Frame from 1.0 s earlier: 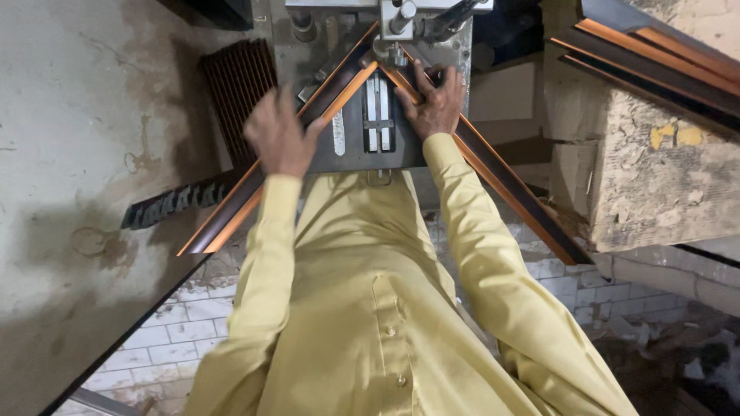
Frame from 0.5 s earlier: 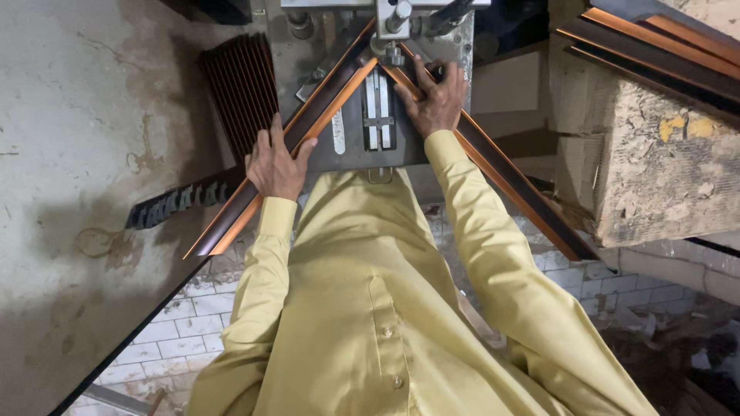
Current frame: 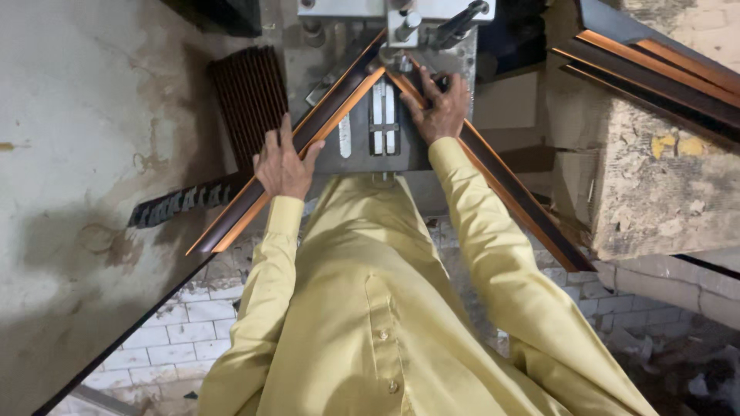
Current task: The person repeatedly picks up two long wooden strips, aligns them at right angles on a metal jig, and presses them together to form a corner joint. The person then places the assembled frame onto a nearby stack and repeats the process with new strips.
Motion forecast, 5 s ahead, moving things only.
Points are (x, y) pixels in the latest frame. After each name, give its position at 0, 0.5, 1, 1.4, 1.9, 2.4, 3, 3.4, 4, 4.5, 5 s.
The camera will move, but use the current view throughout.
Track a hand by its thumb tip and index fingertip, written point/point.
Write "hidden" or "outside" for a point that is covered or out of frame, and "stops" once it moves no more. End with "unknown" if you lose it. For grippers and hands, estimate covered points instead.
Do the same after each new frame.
L-shaped wooden frame corner: (375, 62) (374, 67) (384, 51) (292, 113) (223, 173) (282, 216) (255, 176) (262, 183) (246, 190) hidden hidden
longer brown and orange wooden strip: (659, 107) (659, 107) (659, 107) (659, 107) (659, 107) (659, 107) (659, 107) (659, 107) (659, 107) (659, 107) outside
left hand: (322, 144)/(282, 116) (323, 147)/(279, 116) (297, 190)/(264, 152) (285, 230)/(241, 200) (252, 187)/(227, 180) (281, 218)/(277, 237) (267, 165)/(258, 168) (268, 178)/(265, 199) (304, 219)/(299, 216) (555, 46)/(574, 3) outside
right hand: (401, 97)/(422, 67) (401, 101)/(420, 72) (488, 172)/(519, 138) (491, 187)/(501, 169) (279, 242)/(266, 237) (315, 143)/(312, 111) (327, 168)/(325, 136) (325, 173)/(323, 141) (339, 177)/(346, 153) (561, 101)/(548, 90) (527, 100)/(510, 106)

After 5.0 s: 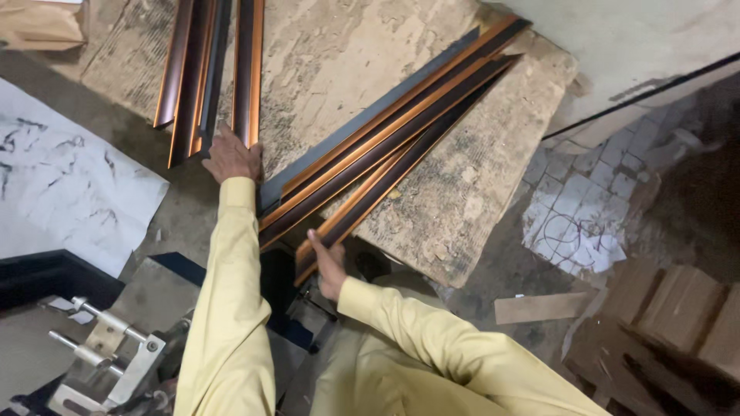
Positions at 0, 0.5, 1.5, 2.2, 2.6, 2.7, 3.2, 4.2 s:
shorter brown and orange wooden strip: (247, 69) (262, 98) outside outside outside outside outside outside
longer brown and orange wooden strip: (405, 165) (454, 205) (355, 279) (317, 335) (294, 366) (295, 365) (302, 357) (291, 390)
left hand: (262, 145)/(225, 128) (259, 141)/(268, 140) outside outside (226, 384)/(192, 382) (223, 364)/(187, 363) (222, 349)/(186, 362) (239, 359)/(203, 370)
right hand: (309, 232)/(313, 236) (380, 272)/(401, 263) (427, 283)/(412, 253) (333, 289)/(311, 265) (273, 310)/(252, 290) (257, 312)/(236, 293) (251, 307)/(231, 289) (264, 323)/(246, 306)

